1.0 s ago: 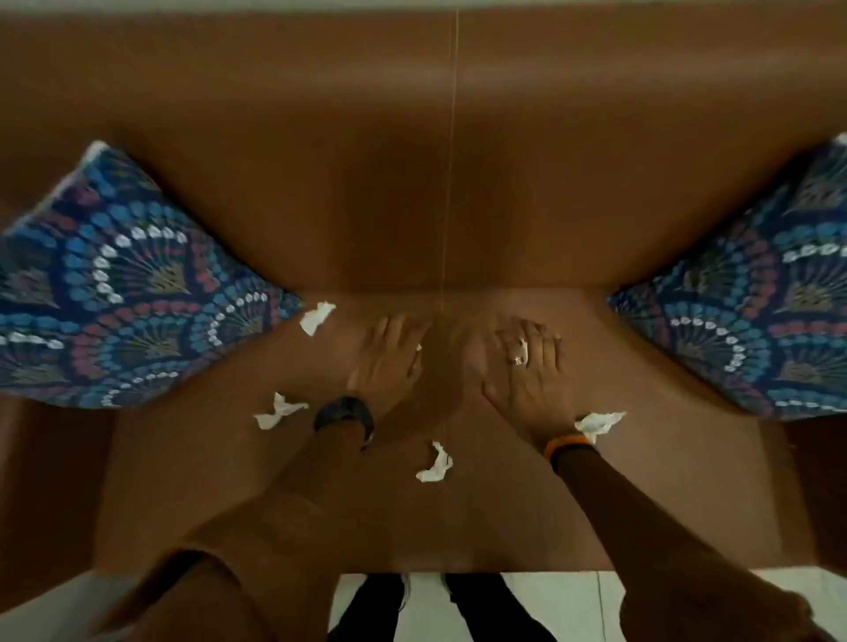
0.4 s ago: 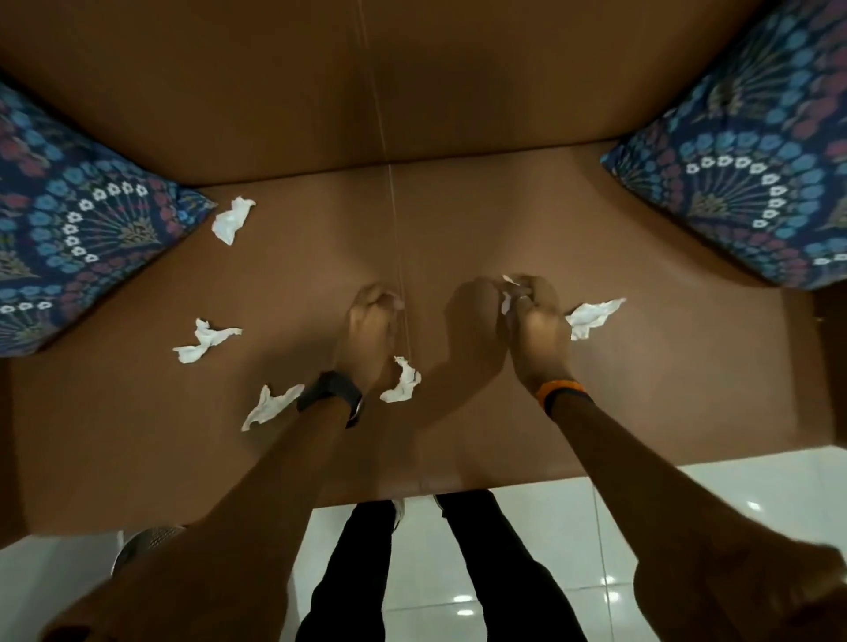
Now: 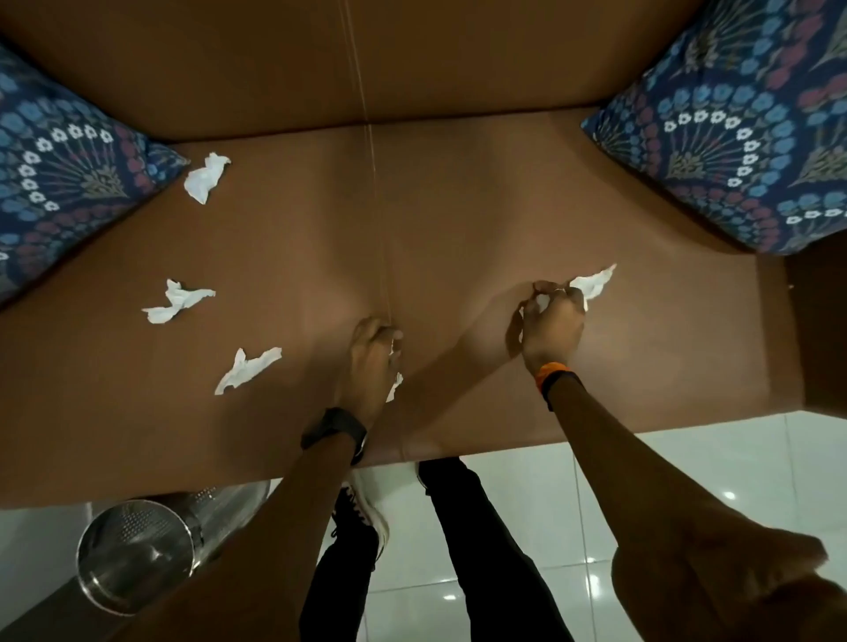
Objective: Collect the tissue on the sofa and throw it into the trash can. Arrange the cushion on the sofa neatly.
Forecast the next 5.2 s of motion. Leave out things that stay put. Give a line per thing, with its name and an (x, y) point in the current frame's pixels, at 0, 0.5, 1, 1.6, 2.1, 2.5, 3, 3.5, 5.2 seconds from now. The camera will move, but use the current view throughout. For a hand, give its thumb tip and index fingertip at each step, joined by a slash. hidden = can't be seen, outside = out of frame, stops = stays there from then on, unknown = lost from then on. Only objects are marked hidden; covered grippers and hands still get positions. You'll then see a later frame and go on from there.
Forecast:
crumpled white tissue: (205, 177) (205, 177) (205, 177) (205, 177) (205, 177) (205, 177) (214, 226) (93, 514) hidden
crumpled white tissue: (177, 302) (177, 302) (177, 302) (177, 302) (177, 302) (206, 288) (166, 278) (94, 550) hidden
crumpled white tissue: (247, 369) (247, 369) (247, 369) (247, 369) (247, 369) (242, 293) (214, 255) (119, 549) hidden
crumpled white tissue: (394, 385) (387, 415) (188, 504) hidden hidden hidden hidden hidden hidden
crumpled white tissue: (590, 285) (441, 354) (184, 474) hidden hidden hidden hidden hidden hidden
crumpled white tissue: (536, 306) (416, 397) (199, 507) hidden hidden hidden hidden hidden hidden
left hand: (387, 355)/(398, 344) (380, 414)/(376, 388) (170, 516)/(171, 509) (136, 557)/(110, 535) (142, 425)/(117, 384) (189, 289)/(192, 274) (151, 280)/(165, 289) (89, 553)/(95, 546) unknown
right hand: (539, 302)/(540, 288) (410, 389)/(404, 377) (190, 515)/(181, 505) (133, 548)/(137, 537) (211, 402)/(212, 374) (253, 282)/(245, 273) (212, 228)/(218, 229) (100, 532)/(98, 535) unknown

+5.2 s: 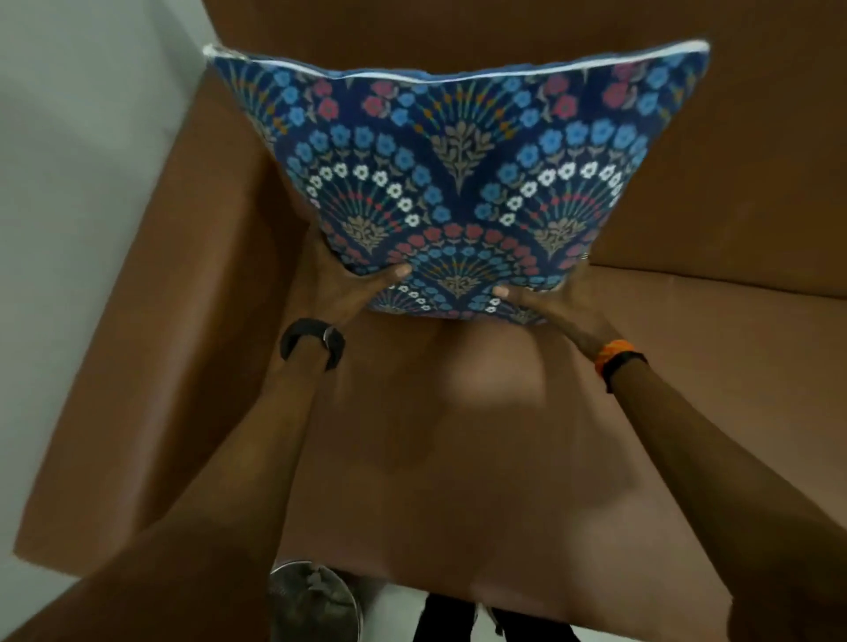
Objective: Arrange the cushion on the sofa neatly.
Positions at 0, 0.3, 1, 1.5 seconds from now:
blue floral patterned cushion: hidden (453, 184) (518, 276) (518, 276)

